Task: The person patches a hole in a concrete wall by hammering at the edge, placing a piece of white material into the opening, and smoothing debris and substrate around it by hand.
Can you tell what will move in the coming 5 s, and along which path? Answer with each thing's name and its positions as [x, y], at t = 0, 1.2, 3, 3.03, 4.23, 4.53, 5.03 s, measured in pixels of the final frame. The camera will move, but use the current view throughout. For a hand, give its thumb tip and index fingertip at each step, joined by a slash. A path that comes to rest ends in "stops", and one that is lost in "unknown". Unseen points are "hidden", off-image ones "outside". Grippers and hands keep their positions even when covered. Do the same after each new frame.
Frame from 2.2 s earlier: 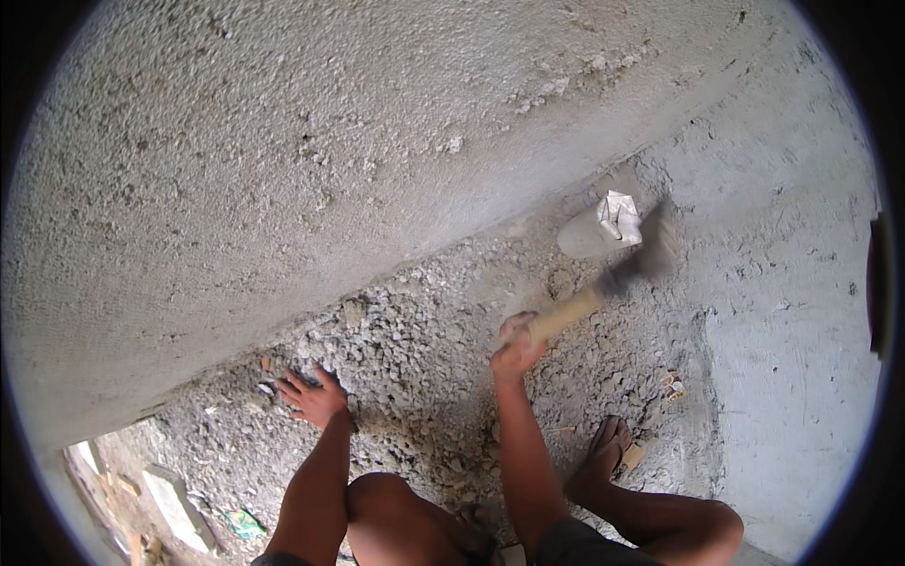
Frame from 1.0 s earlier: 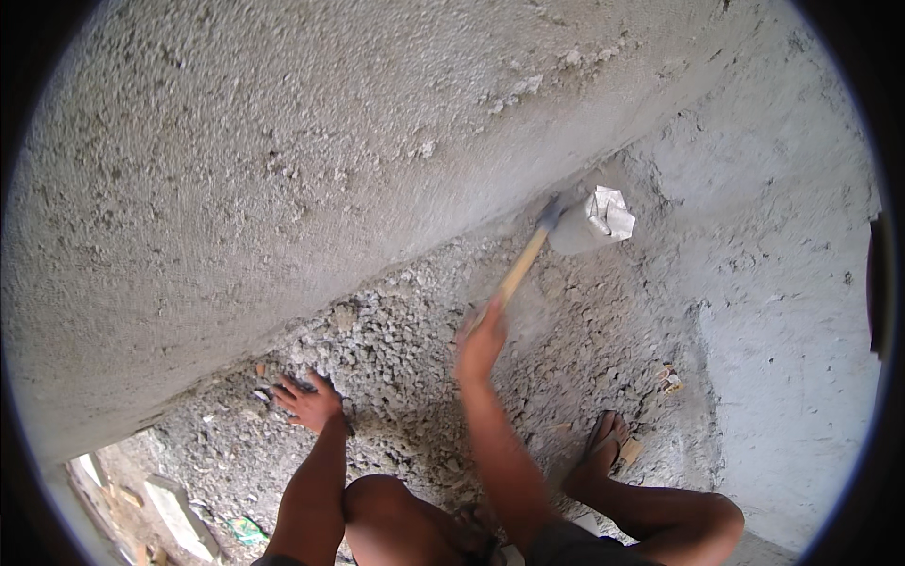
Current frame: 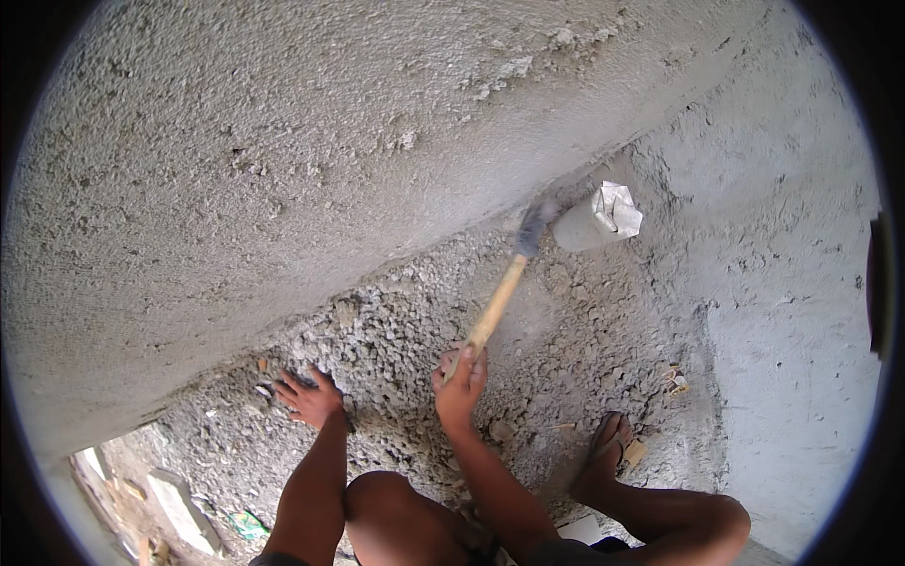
hatchet with wooden handle: [506, 289] [522, 260] [510, 467] [513, 466] [537, 471] [541, 471] [529, 470]
right hand: [474, 345]/[459, 344] [494, 297]/[480, 315] [577, 461]/[578, 454] stops

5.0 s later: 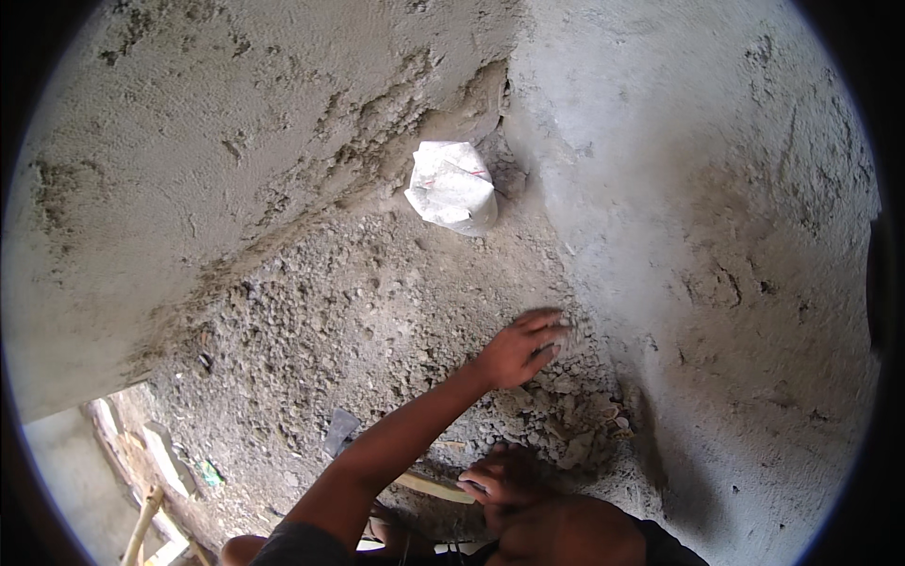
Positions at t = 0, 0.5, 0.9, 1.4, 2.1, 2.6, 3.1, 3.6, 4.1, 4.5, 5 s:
hatchet with wooden handle: [407, 480] [405, 477] [409, 476] [450, 491] [427, 485] [403, 476] [393, 472] [401, 475] [399, 473] [391, 475] [388, 473]
left hand: [554, 343]/[564, 316] [536, 233]/[531, 190] [541, 249]/[526, 206] [549, 249]/[521, 201] [538, 262]/[521, 240] [543, 282]/[543, 252] [502, 302]/[509, 277] [509, 307]/[510, 281] [492, 289]/[497, 284] [423, 183]/[433, 177] [423, 171]/[437, 173]

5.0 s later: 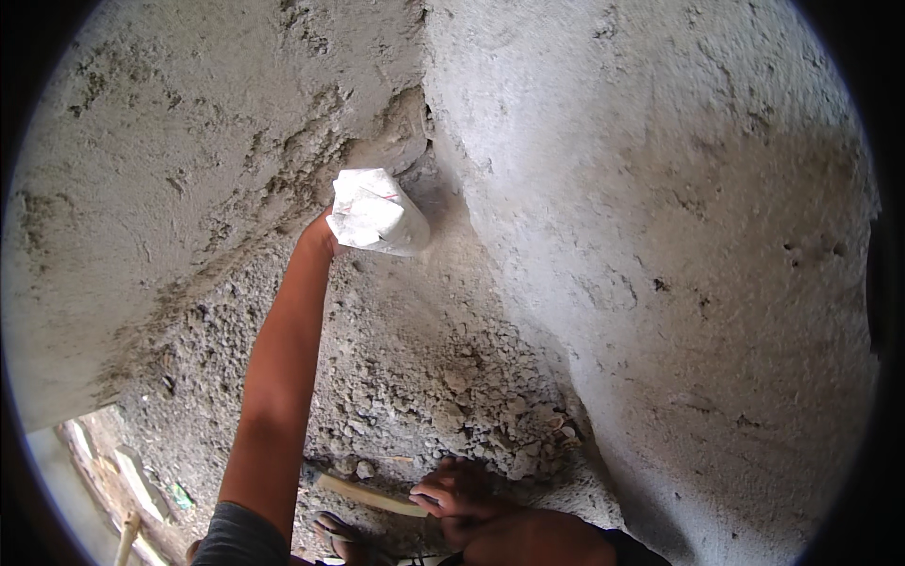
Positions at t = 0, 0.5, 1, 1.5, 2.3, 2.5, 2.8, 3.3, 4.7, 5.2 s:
hatchet with wooden handle: [344, 488] [344, 486] [348, 485] [347, 487] [407, 510] [302, 445] [389, 502] [389, 505] [357, 494] [345, 499]
left hand: [366, 196]/[381, 196] [360, 198]/[375, 198] [371, 189]/[388, 187] [363, 205]/[380, 202] [408, 227]/[399, 197] [458, 218]/[440, 200] [456, 220]/[442, 201] [449, 219]/[439, 190] [455, 345]/[444, 311] [403, 428]/[403, 409]
right hand: [420, 497]/[424, 493] [419, 497]/[423, 491] [421, 498]/[423, 492] [420, 497]/[424, 492] [419, 495]/[421, 491] [421, 494]/[424, 491] [423, 495]/[428, 492] [420, 496]/[422, 493] [422, 493]/[425, 491] [458, 292]/[462, 272]

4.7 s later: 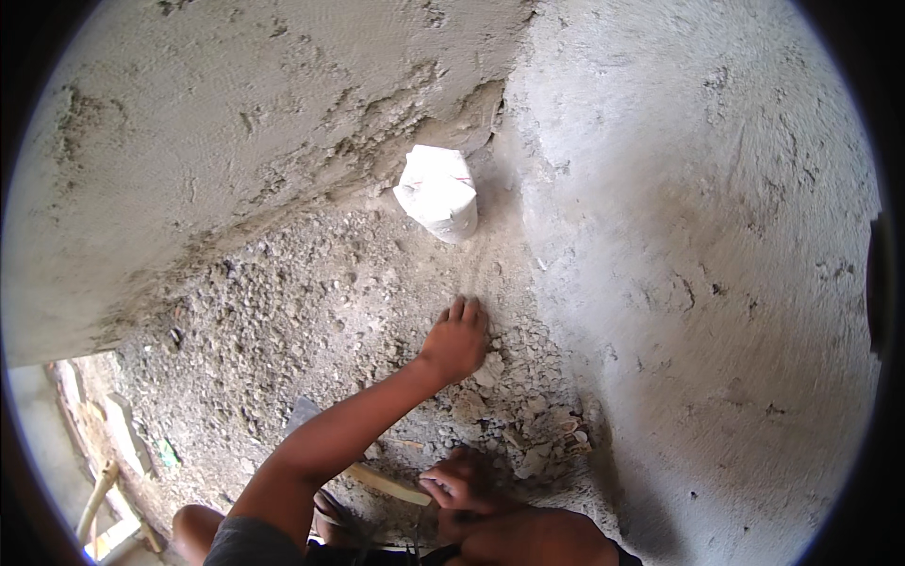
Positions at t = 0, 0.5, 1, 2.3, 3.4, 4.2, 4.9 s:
hatchet with wooden handle: [362, 474] [343, 480] stops
left hand: [479, 336]/[473, 302] [420, 411]/[421, 392] [382, 344]/[377, 315] [440, 158]/[435, 141] [438, 153]/[436, 131] [437, 150]/[439, 135] [436, 151]/[441, 143]
right hand: [425, 481]/[429, 478] [492, 284]/[498, 265] [418, 363]/[426, 345] [460, 166]/[444, 146] [465, 154]/[446, 139] [455, 145]/[449, 132] [451, 142]/[454, 135]

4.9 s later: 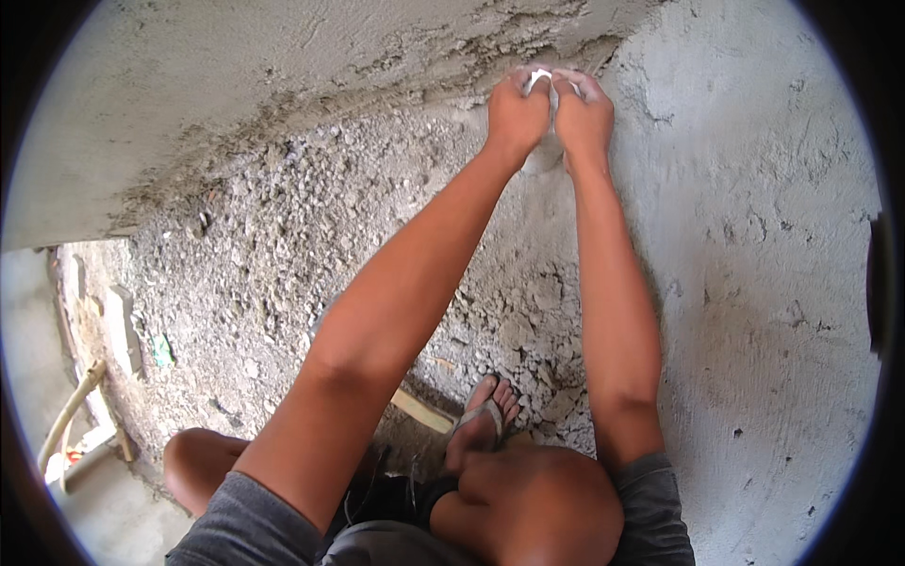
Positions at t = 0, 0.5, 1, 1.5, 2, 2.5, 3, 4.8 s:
hatchet with wooden handle: [404, 402] [404, 402] [404, 402] [404, 402] [404, 402] [404, 402] [359, 359] [467, 172]
left hand: [541, 77]/[543, 73] [544, 75]/[546, 72] [516, 95]/[513, 83] [406, 203]/[407, 188] [398, 210]/[403, 200] [365, 200]/[370, 187] [288, 153]/[300, 137] [212, 449]/[208, 393]
right hand: [557, 73]/[557, 70] [559, 77]/[557, 73] [585, 122]/[591, 105] [492, 219]/[496, 191] [436, 196]/[432, 176] [388, 338]/[389, 303] [445, 390]/[448, 356] [532, 237]/[550, 229]

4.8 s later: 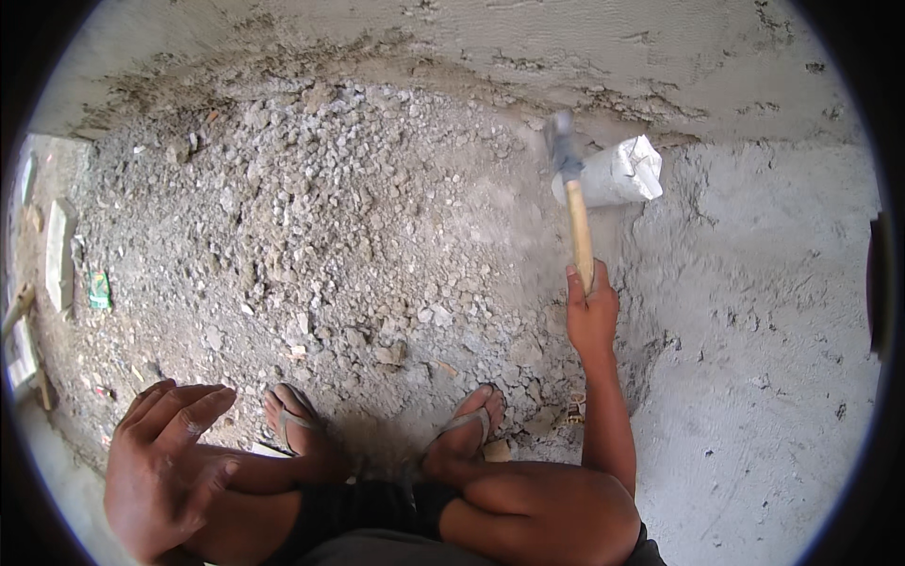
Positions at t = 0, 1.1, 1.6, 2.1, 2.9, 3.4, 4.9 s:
hatchet with wooden handle: [577, 209] [591, 254] [618, 315] [647, 280] [659, 245] [682, 238] [664, 242]
left hand: [232, 482]/[219, 399] [250, 493]/[228, 403] [247, 490]/[228, 413] [246, 481]/[231, 409] [239, 466]/[227, 402] [239, 464]/[229, 399] [245, 458]/[268, 406]
right hand: [570, 270]/[581, 266] [575, 300]/[584, 300] [562, 341]/[562, 339] [598, 310]/[596, 312] [611, 281]/[600, 290] [628, 271]/[620, 277] [614, 269]/[616, 273]

